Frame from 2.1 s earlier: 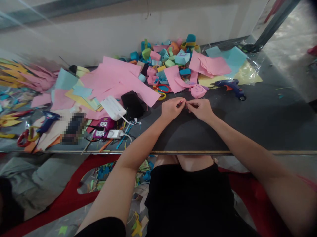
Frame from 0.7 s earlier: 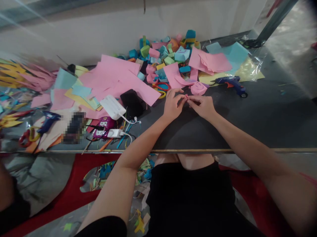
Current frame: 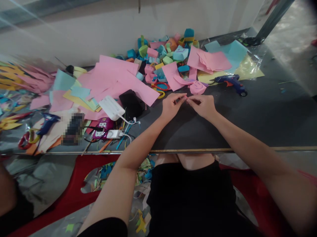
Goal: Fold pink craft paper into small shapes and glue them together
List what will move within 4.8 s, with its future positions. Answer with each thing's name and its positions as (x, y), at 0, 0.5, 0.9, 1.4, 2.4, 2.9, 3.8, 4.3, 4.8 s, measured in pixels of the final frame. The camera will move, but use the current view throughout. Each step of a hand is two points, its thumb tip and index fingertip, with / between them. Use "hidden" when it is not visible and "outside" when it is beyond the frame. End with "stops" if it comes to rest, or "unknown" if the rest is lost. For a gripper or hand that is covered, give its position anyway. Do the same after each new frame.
left hand: (185, 97)/(186, 95) (185, 98)/(187, 95) (185, 98)/(188, 94) (185, 99)/(185, 96) (184, 98)/(184, 97) (186, 100)/(185, 98) (187, 102)/(186, 103) (187, 102)/(187, 103) (188, 103)/(188, 100)

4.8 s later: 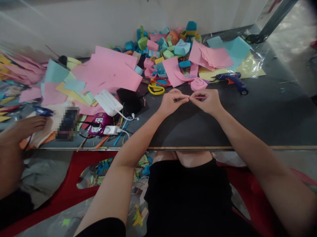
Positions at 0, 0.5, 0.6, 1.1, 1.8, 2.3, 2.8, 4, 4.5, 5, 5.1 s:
left hand: (189, 100)/(189, 98) (186, 96)/(187, 98) (185, 96)/(186, 98) (188, 97)/(188, 98) (186, 95)/(187, 94) (190, 97)/(189, 99) (189, 94)/(188, 95) (188, 94)/(190, 89) (188, 94)/(188, 92) (185, 95)/(187, 96) (185, 93)/(186, 94)
right hand: (188, 98)/(189, 99) (187, 98)/(188, 99) (187, 98)/(187, 98) (189, 98)/(188, 99) (189, 97)/(187, 97) (192, 94)/(194, 99) (189, 96)/(186, 96) (191, 95)/(190, 89) (192, 93)/(190, 94) (189, 97)/(185, 98) (188, 97)/(184, 96)

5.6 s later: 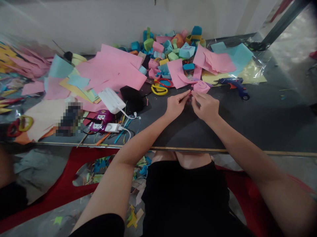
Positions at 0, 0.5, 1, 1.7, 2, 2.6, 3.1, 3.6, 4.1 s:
small folded pink paper strip: (191, 92) (191, 93) (192, 94) (192, 94) (193, 94) (192, 96) (192, 99) stops
left hand: (188, 95)/(191, 90) (189, 96)/(192, 89) (188, 96)/(193, 90) (190, 95)/(193, 92) (190, 95)/(193, 93) (188, 95)/(192, 97) (189, 98)/(193, 99) (188, 96)/(190, 98) (189, 99)/(191, 97)
right hand: (193, 97)/(189, 91) (192, 96)/(188, 96) (192, 97)/(188, 97) (193, 95)/(192, 96) (193, 95)/(193, 96) (191, 96)/(190, 98) (189, 98)/(191, 101) (190, 97)/(193, 101) (191, 99)/(195, 102)

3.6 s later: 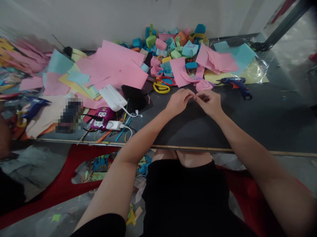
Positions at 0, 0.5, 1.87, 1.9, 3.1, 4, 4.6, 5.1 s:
small folded pink paper strip: (194, 97) (195, 98) (193, 97) (193, 97) (192, 93) stops
dark blue hot glue gun: (239, 84) (239, 84) (239, 84) (239, 84) (239, 84) (235, 83) (243, 75) (232, 73)
left hand: (190, 95)/(193, 97) (191, 98)/(193, 96) (190, 98)/(192, 95) (190, 98)/(192, 95) (192, 94)/(193, 93) (186, 90)/(189, 87) (186, 91)/(187, 87) (186, 91)/(186, 89)
right hand: (193, 96)/(195, 100) (194, 98)/(198, 101) (192, 99)/(193, 100) (192, 99)/(193, 100) (193, 98)/(194, 94) (228, 85)/(243, 81) (235, 87)/(249, 78) (222, 81)/(228, 79)

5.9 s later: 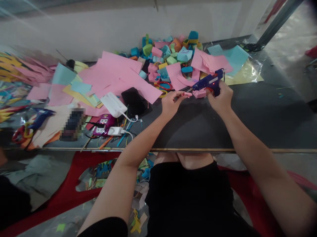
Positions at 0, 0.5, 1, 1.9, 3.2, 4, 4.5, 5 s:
small folded pink paper strip: (188, 94) (187, 93) (185, 92) (184, 89) (185, 91) stops
dark blue hot glue gun: (210, 82) (210, 81) (212, 81) (219, 77) (212, 81) (234, 84) stops
left hand: (185, 95)/(185, 94) (185, 93)/(183, 92) (183, 92)/(181, 91) (180, 89)/(179, 88) (181, 91)/(179, 89) stops
right hand: (207, 91)/(208, 86) (208, 91)/(209, 84) (209, 91)/(210, 84) (214, 86)/(217, 84) (206, 89)/(211, 87) (200, 94)/(206, 74) (199, 103)/(194, 89) (200, 89)/(198, 85)

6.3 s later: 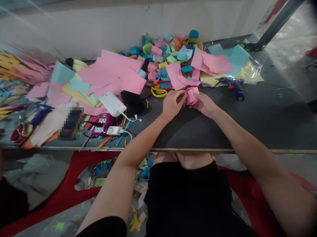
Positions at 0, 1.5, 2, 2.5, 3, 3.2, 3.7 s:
left hand: (186, 94)/(185, 92) (187, 100)/(184, 91) (188, 99)/(186, 98) (188, 97)/(186, 97) (189, 98)/(187, 98) (187, 97)/(186, 95) (185, 95)/(187, 95)
right hand: (191, 92)/(189, 93) (193, 89)/(188, 94) (196, 88)/(189, 94) (196, 87)/(188, 94) (195, 88)/(190, 93) stops

